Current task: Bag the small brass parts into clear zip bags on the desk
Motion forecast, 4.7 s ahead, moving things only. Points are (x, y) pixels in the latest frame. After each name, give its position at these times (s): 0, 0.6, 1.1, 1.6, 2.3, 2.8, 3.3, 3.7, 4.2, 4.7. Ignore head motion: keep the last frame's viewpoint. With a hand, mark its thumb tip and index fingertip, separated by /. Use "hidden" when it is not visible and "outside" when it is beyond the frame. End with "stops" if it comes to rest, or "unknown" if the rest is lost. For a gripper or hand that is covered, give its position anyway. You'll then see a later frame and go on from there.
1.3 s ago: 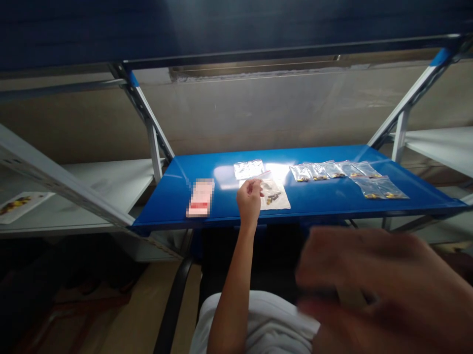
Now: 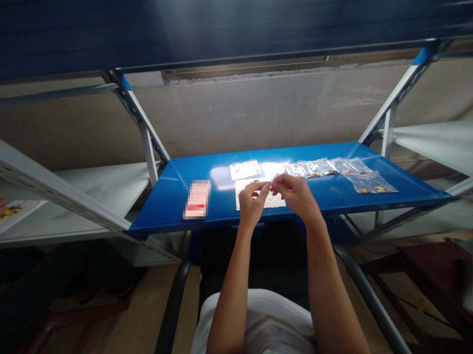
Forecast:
clear zip bag: (271, 194) (269, 192) (270, 191) (271, 190) (274, 176) (270, 175) (272, 176) (275, 173) (279, 171) (288, 166)
left hand: (268, 184)/(273, 183) (261, 185)/(263, 181) (266, 188)/(268, 184) (268, 187)/(267, 178) (265, 176)/(268, 165) (263, 177)/(269, 177) (263, 177)/(268, 179) (264, 177)/(270, 177) (264, 174)/(268, 171) (282, 175)/(278, 176)
right hand: (270, 182)/(272, 188) (276, 187)/(279, 193) (270, 190)/(276, 197) (278, 185)/(276, 182) (282, 170)/(280, 170) (273, 171)/(269, 170) (267, 180)/(272, 174) (272, 185)/(273, 181) (276, 179)/(279, 176) (278, 173)/(282, 173)

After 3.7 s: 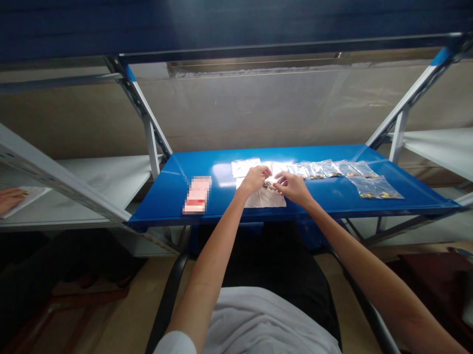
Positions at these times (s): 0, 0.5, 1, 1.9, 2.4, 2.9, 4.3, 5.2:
clear zip bag: (277, 173) (281, 171) (291, 166) (278, 158) (274, 165) (272, 166) hidden (270, 166)
clear zip bag: (299, 170) (299, 170) (299, 170) (299, 170) (299, 170) (299, 170) (288, 175) (272, 189)
left hand: (266, 176)/(272, 177) (266, 173)/(270, 171) (284, 176)/(280, 175) (274, 152)/(271, 148) (268, 162)/(272, 159) (273, 169)/(276, 170) (285, 175)/(283, 165) (271, 186)/(272, 176)
right hand: (273, 185)/(274, 181) (278, 178)/(281, 176) (280, 173)/(285, 173) (283, 160)/(287, 161) (276, 170)/(275, 171) (279, 171)/(275, 170) (288, 174)/(291, 168) (281, 184)/(276, 182)

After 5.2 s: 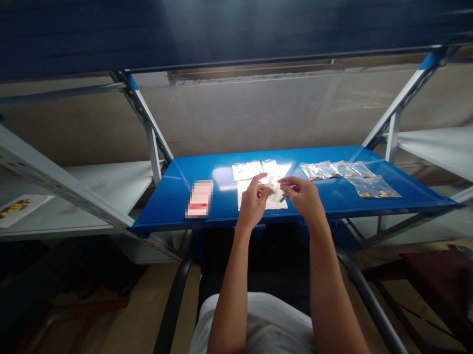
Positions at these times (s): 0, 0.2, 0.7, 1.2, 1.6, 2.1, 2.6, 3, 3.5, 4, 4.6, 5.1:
clear zip bag: (274, 191) (274, 191) (272, 196) (273, 197) (272, 197) (273, 195) (269, 196) (269, 197) (264, 195) (259, 187) (257, 190) (253, 186)
left hand: (272, 188)/(273, 178) (273, 192)/(275, 188) (278, 186)/(274, 190) (280, 190)/(276, 195) (274, 187)/(273, 192) (272, 188)/(271, 192) (266, 186)/(265, 192) (265, 190)/(270, 194) (262, 188)/(263, 186) (256, 184)/(255, 178) (250, 191)/(248, 184) (251, 190)/(251, 182)
right hand: (282, 186)/(278, 184) (281, 184)/(278, 181) (272, 186)/(272, 188) (275, 187)/(271, 194) (274, 188)/(270, 189) (274, 186)/(270, 191) (272, 188)/(273, 195) (272, 187)/(274, 198) (265, 192)/(268, 198) (267, 182)/(265, 181) (268, 186)/(272, 188) (257, 179)/(255, 184)

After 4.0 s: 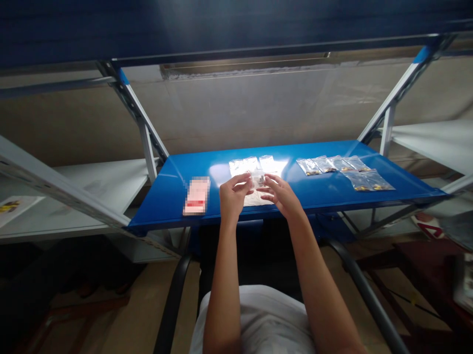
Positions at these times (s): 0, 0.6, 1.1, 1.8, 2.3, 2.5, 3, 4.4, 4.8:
clear zip bag: (256, 183) (255, 186) (250, 182) (249, 180) (250, 182) (250, 182) (258, 185) (237, 163) (236, 166)
left hand: (254, 179)/(252, 173) (247, 186)/(245, 180) (249, 186)/(248, 178) (248, 187)/(249, 183) (248, 189)/(248, 184) (248, 189)/(248, 181) (253, 192)/(250, 186) (235, 166)/(232, 160) (234, 167)/(228, 156)
right hand: (264, 177)/(262, 176) (265, 181)/(269, 184) (254, 174)/(253, 180) (254, 179)/(251, 175) (256, 184)/(257, 185) (258, 182)/(258, 183) (264, 181)/(268, 184) (243, 166)/(241, 165) (244, 166)/(241, 168)

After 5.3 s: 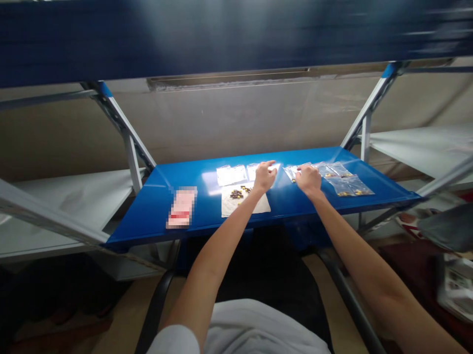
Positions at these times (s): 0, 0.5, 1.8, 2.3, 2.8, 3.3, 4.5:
clear zip bag: (293, 173) (295, 177) (259, 201) (255, 201) (253, 201) (253, 201) (249, 191)
left hand: (275, 169)/(277, 162) (292, 178)/(291, 176) (265, 194)/(266, 191) (255, 196)/(257, 190) (254, 194)/(258, 188) (248, 195)/(254, 202) (240, 195)/(248, 188)
right hand: (298, 172)/(295, 171) (297, 187)/(295, 189) (260, 187)/(263, 192) (253, 193)/(257, 196) (252, 191)/(254, 195) (250, 193)/(252, 198) (256, 185)/(258, 190)

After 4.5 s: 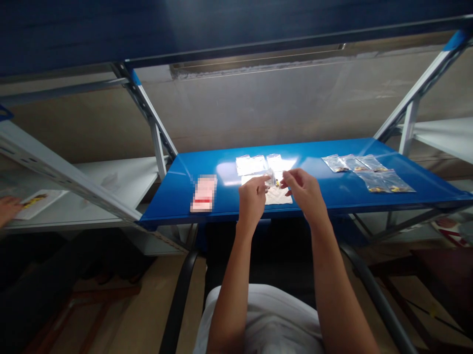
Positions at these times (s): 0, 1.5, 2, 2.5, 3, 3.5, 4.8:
clear zip bag: (276, 179) (268, 183) (267, 182) (264, 180) (265, 181) (266, 180) (261, 155)
left hand: (265, 183)/(273, 177) (265, 192)/(265, 185) (259, 190)/(264, 187) (256, 188)/(262, 187) (261, 187)/(263, 184) (263, 191)/(261, 180) (254, 158)/(245, 156)
right hand: (283, 174)/(283, 179) (269, 175)/(269, 182) (268, 176)/(265, 179) (268, 176)/(262, 174) (270, 175)/(264, 174) (273, 171)/(269, 172) (263, 154)/(267, 148)

